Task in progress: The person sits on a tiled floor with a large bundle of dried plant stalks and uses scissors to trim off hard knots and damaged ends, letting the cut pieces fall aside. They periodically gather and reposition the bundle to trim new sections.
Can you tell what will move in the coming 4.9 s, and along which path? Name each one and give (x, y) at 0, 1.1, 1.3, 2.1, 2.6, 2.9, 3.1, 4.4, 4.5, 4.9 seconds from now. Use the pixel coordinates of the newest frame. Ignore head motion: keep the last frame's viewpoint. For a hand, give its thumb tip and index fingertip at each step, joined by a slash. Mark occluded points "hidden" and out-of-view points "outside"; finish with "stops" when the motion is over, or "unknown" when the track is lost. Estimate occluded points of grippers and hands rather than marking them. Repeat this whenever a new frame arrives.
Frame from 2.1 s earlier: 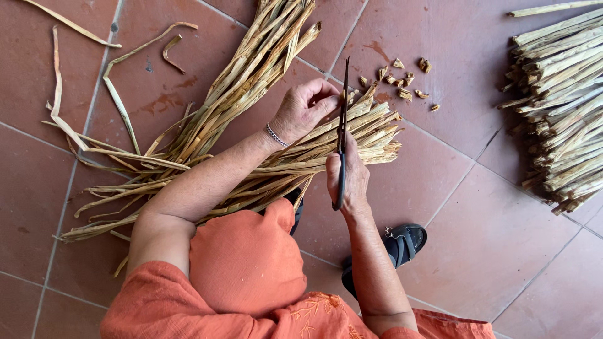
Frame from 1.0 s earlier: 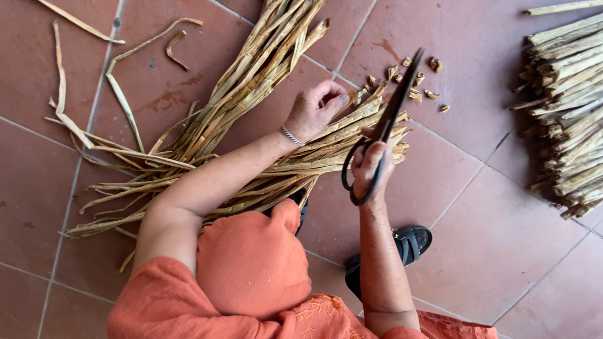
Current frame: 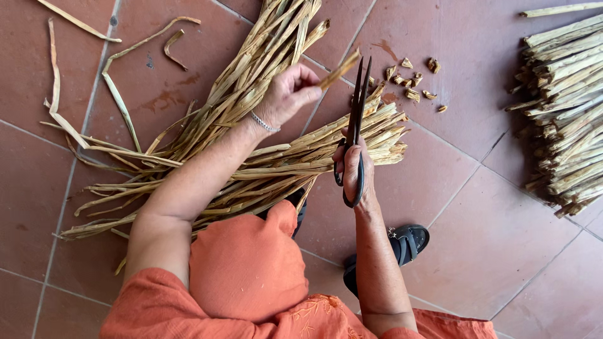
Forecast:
large black scissors: (353, 137) (343, 144) (342, 143) (346, 141) (380, 137) (379, 142) (365, 143) (364, 140) (356, 140) (354, 142)
dried plant stalk: (237, 134) (227, 130) (228, 130) (227, 129) (230, 127) (247, 119) stops
dried plant stalk: hidden hidden hidden hidden hidden hidden (234, 98) (245, 164) stops
left hand: (319, 90)/(315, 84) (330, 93)/(334, 87) (331, 95)/(332, 94) (334, 101)/(336, 99) (338, 93)/(341, 90) (325, 70)/(320, 67) (307, 39)/(298, 31) (347, 112)/(349, 100) (352, 105)/(353, 97) (349, 106)/(349, 106)
right hand: (356, 147)/(345, 130) (336, 158)/(342, 134) (334, 157)/(341, 135) (335, 156)/(346, 133) (385, 149)/(363, 137) (384, 154)/(363, 139) (369, 153)/(352, 141) (355, 154)/(363, 133) (348, 156)/(358, 132) (353, 161)/(349, 133)

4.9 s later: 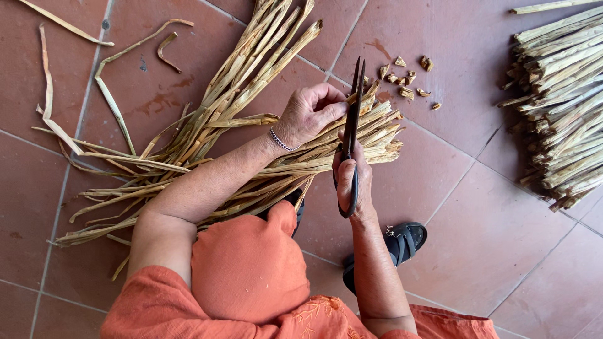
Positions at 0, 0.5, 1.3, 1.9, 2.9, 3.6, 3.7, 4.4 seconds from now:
large black scissors: (350, 141) (380, 137) (346, 145) (347, 141) (378, 133) (345, 142) (343, 140) (405, 128)
dried plant stalk: hidden hidden hidden hidden hidden (223, 124) (229, 138) (243, 157)
left hand: (344, 106)/(344, 106) (346, 108)/(346, 102) (315, 62)/(312, 60) (337, 100)/(337, 101) (341, 103)/(339, 81) (299, 52)/(301, 55) (314, 71)/(321, 79) (343, 139)/(349, 133)
right hand: (350, 160)/(344, 133) (381, 153)/(361, 137) (343, 153)/(342, 139) (340, 151)/(346, 133) (378, 143)/(359, 135) (346, 151)/(336, 139) (344, 152)/(336, 136) (362, 136)/(386, 117)

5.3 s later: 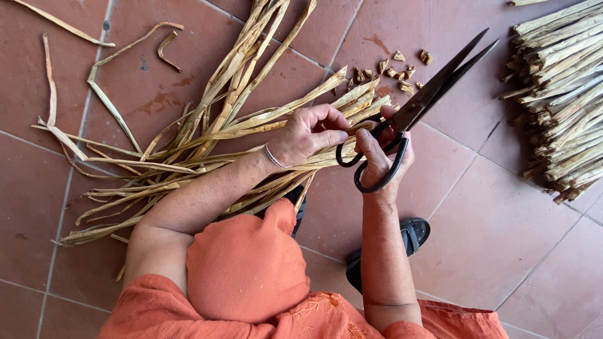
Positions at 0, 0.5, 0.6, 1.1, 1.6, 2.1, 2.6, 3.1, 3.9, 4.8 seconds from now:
large black scissors: (403, 121) (401, 121) (397, 120) (344, 137) (337, 137) (356, 131) (380, 138) (353, 137) (350, 134) (383, 128)
dried plant stalk: (240, 156) (240, 159) (240, 158) (230, 136) (231, 135) (232, 134) hidden hidden hidden hidden
dried plant stalk: hidden hidden hidden hidden hidden hidden (231, 107) (236, 133) (236, 144) (244, 134)
left hand: (344, 136)/(346, 128) (344, 127)/(346, 130) (344, 127)/(347, 132) (324, 90)/(325, 91) (326, 97)/(330, 95) (329, 93)/(333, 92) (307, 42)/(307, 28) (326, 58)/(328, 54) (341, 90)/(343, 91) (336, 95)/(342, 71)
right hand: (364, 133)/(386, 110) (361, 137)/(380, 111) (361, 136)/(379, 109) (336, 153)/(339, 129) (320, 157)/(341, 130) (350, 142)/(343, 134) (383, 145)/(362, 137) (351, 144)/(343, 133) (345, 145)/(343, 134) (391, 135)/(363, 130)

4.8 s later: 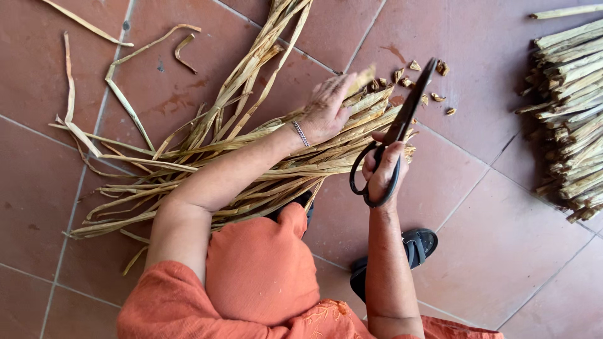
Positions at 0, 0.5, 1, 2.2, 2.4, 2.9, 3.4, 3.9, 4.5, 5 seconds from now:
large black scissors: (395, 137) (365, 141) (369, 139) (379, 137) (374, 138) (347, 139) (338, 135) (357, 129) (347, 131) (353, 127)
dried plant stalk: (262, 97) (247, 97) (255, 145) hidden hidden hidden hidden hidden hidden hidden
dried plant stalk: hidden hidden hidden hidden (204, 116) (224, 136) (235, 151) (238, 148) hidden hidden
dried plant stalk: hidden hidden hidden hidden hidden hidden hidden hidden (247, 87) (235, 113)
left hand: (348, 102)/(355, 79) (304, 31)/(300, 33) (342, 112)/(336, 109) (293, 68)/(289, 64) (268, 57)/(260, 43) (305, 67)/(305, 66) (325, 89)/(326, 86) (325, 87)/(328, 78) (273, 20)/(264, 15) (301, 66)/(293, 67)
right hand: (402, 144)/(374, 138) (371, 150)/(352, 142) (373, 146)/(358, 134) (386, 144)/(363, 138) (377, 145)/(357, 138) (344, 150)/(340, 137) (333, 142)/(333, 132) (355, 135)/(343, 133) (350, 138)/(333, 138) (361, 134)/(342, 126)

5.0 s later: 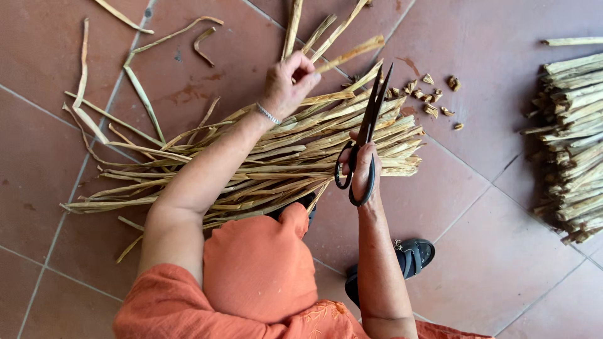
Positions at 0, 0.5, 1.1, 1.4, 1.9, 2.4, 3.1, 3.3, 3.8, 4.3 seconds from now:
large black scissors: (365, 137) (371, 127) (386, 125) (382, 136) (372, 137) (378, 133) (368, 137) (397, 130) (404, 127) (394, 120)
dried plant stalk: (250, 113) (255, 136) (255, 135) hidden hidden hidden hidden hidden hidden hidden
dried plant stalk: (306, 64) (306, 64) (306, 64) (306, 64) (285, 105) (267, 128) hidden hidden hidden hidden
dried plant stalk: (303, 52) (303, 52) (303, 52) (303, 52) (303, 52) (303, 52) (260, 115) (264, 143) (264, 146) (262, 142)
left hand: (319, 72)/(311, 73) (329, 111)/(321, 110) (327, 115)/(319, 114) (337, 80)/(324, 72) (327, 66)/(328, 67) (322, 94)/(318, 96) (341, 67)/(337, 67) (348, 113)/(350, 107) (356, 125)/(353, 123) (347, 114)/(348, 116)
right hand: (372, 145)/(353, 134) (379, 134)/(360, 124) (393, 130)/(366, 129) (390, 140)/(364, 136) (384, 143)/(357, 136) (386, 138)/(364, 131) (364, 142)/(354, 136) (363, 133)/(381, 123) (369, 129)/(389, 116) (367, 124)/(378, 112)

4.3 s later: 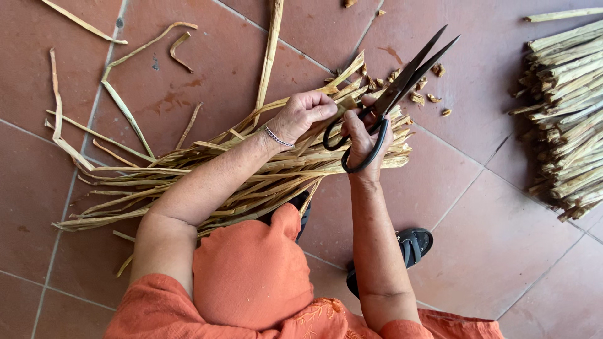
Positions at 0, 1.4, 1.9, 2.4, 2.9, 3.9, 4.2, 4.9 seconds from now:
large black scissors: (380, 109) (338, 117) (339, 117) (336, 126) (334, 124) (341, 118) (365, 107) (367, 126)
left hand: (333, 107)/(334, 109) (325, 84)/(328, 88) (326, 83)/(331, 86) (323, 77)/(329, 79) (322, 76)/(328, 80) (327, 88)/(331, 91) (332, 100)/(331, 104) (291, 17)/(272, 1)
right hand: (352, 116)/(363, 103) (338, 129)/(329, 117) (336, 126)/(327, 127) (337, 140)/(328, 123) (331, 135)/(326, 127) (343, 128)/(332, 121) (384, 106)/(345, 112) (371, 127)/(351, 126)

